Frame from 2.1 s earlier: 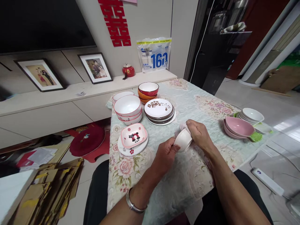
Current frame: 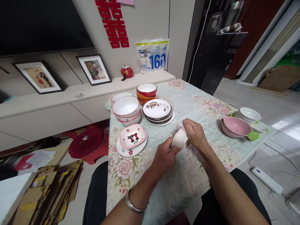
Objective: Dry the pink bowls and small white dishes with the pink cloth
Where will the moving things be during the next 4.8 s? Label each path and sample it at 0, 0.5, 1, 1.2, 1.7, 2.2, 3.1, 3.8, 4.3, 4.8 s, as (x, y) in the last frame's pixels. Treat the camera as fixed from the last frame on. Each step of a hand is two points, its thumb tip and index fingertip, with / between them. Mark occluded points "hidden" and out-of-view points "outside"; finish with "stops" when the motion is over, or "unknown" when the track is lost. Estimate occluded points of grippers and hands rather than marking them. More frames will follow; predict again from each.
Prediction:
small white dish with red figure: (180, 139) (174, 142) (180, 143) (178, 141) (176, 139) (171, 139) (172, 143) (168, 141) (165, 140) (169, 135)
pink cloth: (180, 127) (171, 134) (175, 134) (175, 130) (175, 128) (171, 128) (174, 130) (163, 131) (164, 134) (168, 135)
left hand: (180, 146)/(177, 149) (177, 145)/(176, 151) (176, 148)/(178, 152) (178, 147)/(180, 148) (176, 139)/(172, 132) (174, 142)/(166, 130) (175, 143)/(169, 131) (174, 145)/(167, 129) (174, 146)/(165, 126) (173, 143)/(164, 125)
right hand: (183, 122)/(186, 131) (174, 129)/(173, 135) (179, 130)/(175, 124) (182, 134)/(177, 122) (181, 132)/(178, 122) (178, 125)/(174, 123) (180, 126)/(177, 121) (170, 136)/(167, 139) (169, 134)/(163, 127) (170, 138)/(163, 131)

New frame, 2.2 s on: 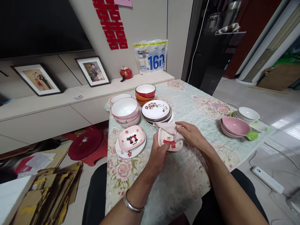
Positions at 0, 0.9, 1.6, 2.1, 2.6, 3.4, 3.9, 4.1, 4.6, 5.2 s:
small white dish with red figure: (170, 141) (171, 144) (167, 142) (164, 142) (168, 136) (164, 132) (162, 133) (161, 133) (160, 134) (158, 136)
pink cloth: (170, 129) (173, 131) (162, 132) (163, 135) (167, 136) (163, 148) (167, 145) (164, 150) (164, 150) (166, 153)
left hand: (173, 144)/(165, 131) (174, 145)/(168, 132) (173, 146)/(166, 130) (173, 147)/(164, 127) (171, 144)/(163, 126) (157, 132)/(157, 126) (161, 133)/(158, 125) unknown
right hand: (177, 126)/(173, 123) (178, 127)/(175, 123) (169, 137)/(166, 140) (169, 135)/(161, 128) (169, 139)/(162, 132) (166, 150)/(160, 146) (165, 145)/(162, 145) (167, 151)/(161, 149) stops

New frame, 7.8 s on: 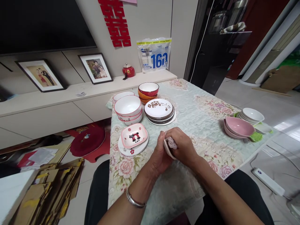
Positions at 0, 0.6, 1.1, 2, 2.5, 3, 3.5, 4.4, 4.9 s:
small white dish with red figure: (168, 148) (165, 144) (168, 147) (166, 141) (167, 144) (167, 148) (166, 138) (167, 142) (167, 139)
pink cloth: (172, 143) (171, 141) (170, 141) (172, 141) (174, 142) (170, 141) (175, 139) (171, 143) (178, 143)
left hand: (164, 130)/(177, 133) (158, 128)/(170, 132) (162, 131)/(171, 133) (164, 132)/(168, 128) (163, 132)/(170, 131) (162, 130)/(173, 135) (172, 139)/(168, 128) (165, 134)/(170, 131) (168, 137)/(168, 129)

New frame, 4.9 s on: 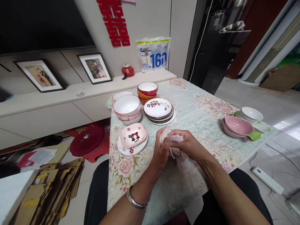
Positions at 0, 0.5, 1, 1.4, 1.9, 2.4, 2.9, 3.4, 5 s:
small white dish with red figure: (166, 138) (163, 136) (162, 136) (165, 135) (164, 133) (177, 120) (213, 103) (215, 105) (223, 107)
pink cloth: (177, 142) (170, 140) (179, 135) (181, 131) (191, 134) stops
left hand: (167, 136)/(168, 128) (165, 135)/(164, 128) (154, 133)/(157, 124) (152, 127)/(163, 124) (151, 128)/(166, 126) (162, 128)/(167, 123) (177, 133)/(173, 130) (177, 134)/(173, 131) unknown
right hand: (168, 143)/(168, 142) (168, 139)/(167, 142) (176, 132)/(174, 130) (180, 128)/(178, 119) (164, 146)/(166, 145) (182, 129)/(181, 131) (216, 107)/(215, 107) (214, 110)/(216, 106) (143, 130)/(142, 128)

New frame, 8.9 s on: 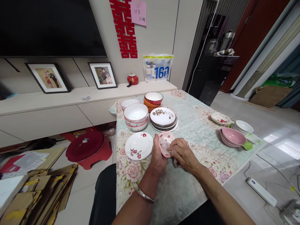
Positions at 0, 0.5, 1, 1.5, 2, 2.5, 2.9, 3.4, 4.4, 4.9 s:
pink cloth: (166, 144) (168, 142) (173, 140) (176, 140) (177, 142) (176, 142) (178, 141) (178, 143) (177, 144) (180, 140)
pink square cat dish: (166, 143) (171, 148) (170, 142) (173, 141) (172, 145) (172, 142) (175, 143) (173, 147) stops
left hand: (158, 133)/(168, 136) (162, 132)/(172, 134) (172, 146)/(168, 134) (176, 146)/(169, 135) (169, 150)/(170, 135) (170, 149)/(167, 134) (172, 149)/(167, 135) (170, 149)/(169, 136) stops
right hand: (170, 152)/(167, 152) (169, 138)/(168, 132) (175, 137)/(172, 134) (177, 136)/(176, 133) (176, 141)/(173, 132) (176, 142)/(174, 139) (178, 139)/(176, 136) (177, 140)/(175, 137) (177, 141)/(174, 138) (179, 134)/(178, 140)

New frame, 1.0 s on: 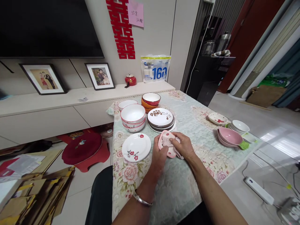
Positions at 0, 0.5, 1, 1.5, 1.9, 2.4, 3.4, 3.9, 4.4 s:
pink cloth: (170, 141) (173, 141) (174, 143) (173, 143) (175, 142) (175, 143) (174, 145) (177, 141) (170, 148)
left hand: (169, 147)/(164, 134) (173, 147)/(166, 136) (166, 151)/(167, 136) (167, 149)/(164, 135) (169, 150)/(164, 136) (167, 150)/(166, 137) (166, 150)/(166, 137) (167, 150)/(166, 139) (169, 152)/(171, 141)
right hand: (172, 138)/(169, 135) (174, 137)/(173, 134) (173, 142)/(170, 133) (173, 142)/(171, 139) (175, 139)/(173, 137) (174, 141)/(172, 138) (174, 141)/(171, 138) (176, 134)/(175, 140) (171, 140)/(167, 139)

